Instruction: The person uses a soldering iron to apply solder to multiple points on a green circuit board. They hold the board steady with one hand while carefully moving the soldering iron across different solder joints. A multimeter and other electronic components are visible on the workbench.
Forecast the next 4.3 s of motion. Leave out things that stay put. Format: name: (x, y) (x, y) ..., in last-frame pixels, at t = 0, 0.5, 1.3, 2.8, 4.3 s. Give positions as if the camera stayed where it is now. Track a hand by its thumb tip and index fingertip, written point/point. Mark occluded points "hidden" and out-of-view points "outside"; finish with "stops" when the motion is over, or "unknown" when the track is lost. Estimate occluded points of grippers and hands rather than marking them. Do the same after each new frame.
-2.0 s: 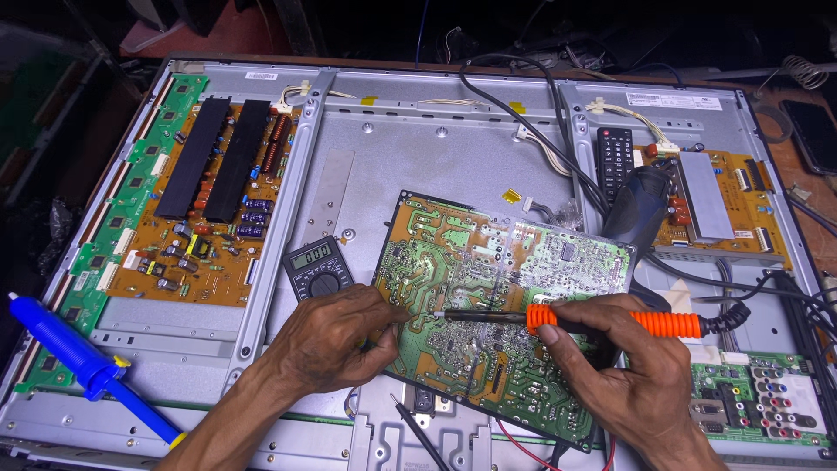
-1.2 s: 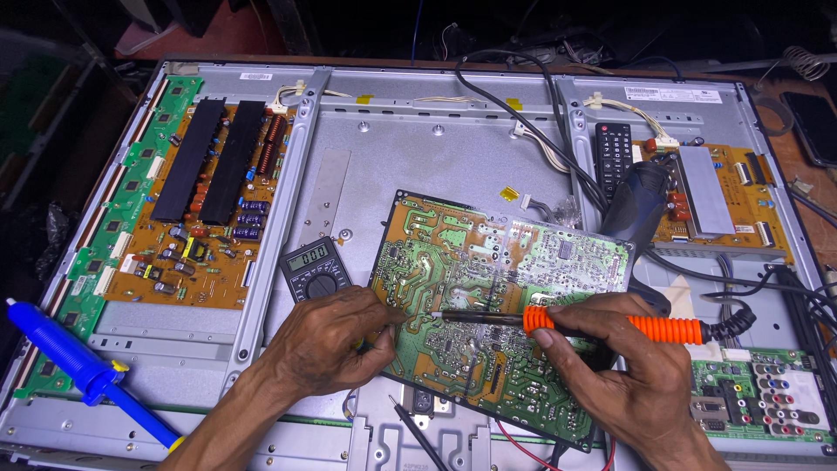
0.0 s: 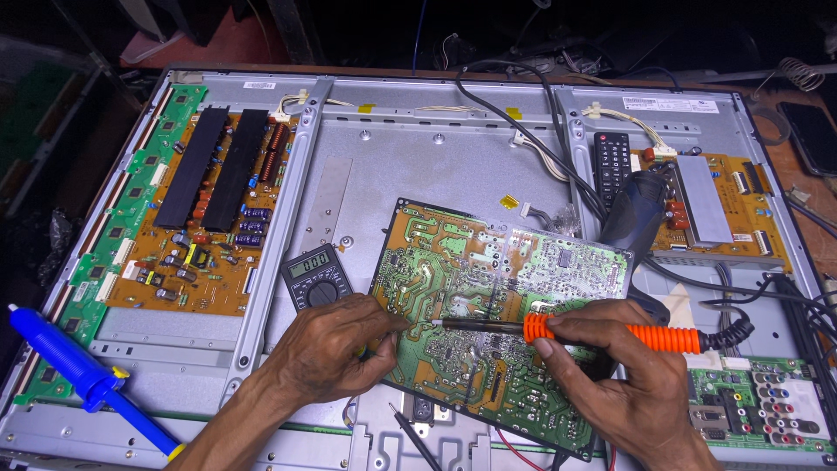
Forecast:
small yellow and blue spool of solder wire: (364, 353) (363, 354) (362, 352) (364, 350) (354, 336)
left hand: (387, 335)/(406, 325) (389, 334)/(406, 324) (386, 333)/(404, 323) (387, 333)/(405, 323) (381, 323)/(393, 310)

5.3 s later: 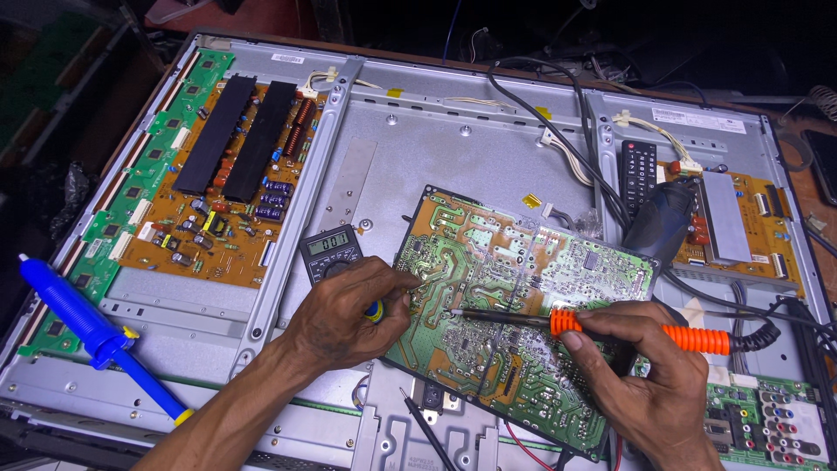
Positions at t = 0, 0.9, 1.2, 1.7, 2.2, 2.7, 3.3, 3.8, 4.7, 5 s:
small yellow and blue spool of solder wire: (374, 311) (384, 330) (384, 331) (384, 331) (383, 330) (383, 332) (383, 329) stops
left hand: (401, 296)/(417, 284) (407, 319)/(424, 312) (406, 318)/(425, 312) (408, 318)/(427, 310) (408, 318)/(426, 312) (408, 319)/(427, 313) (407, 316)/(425, 311) (409, 319)/(429, 309) (411, 310)/(425, 305) (410, 310)/(424, 305)

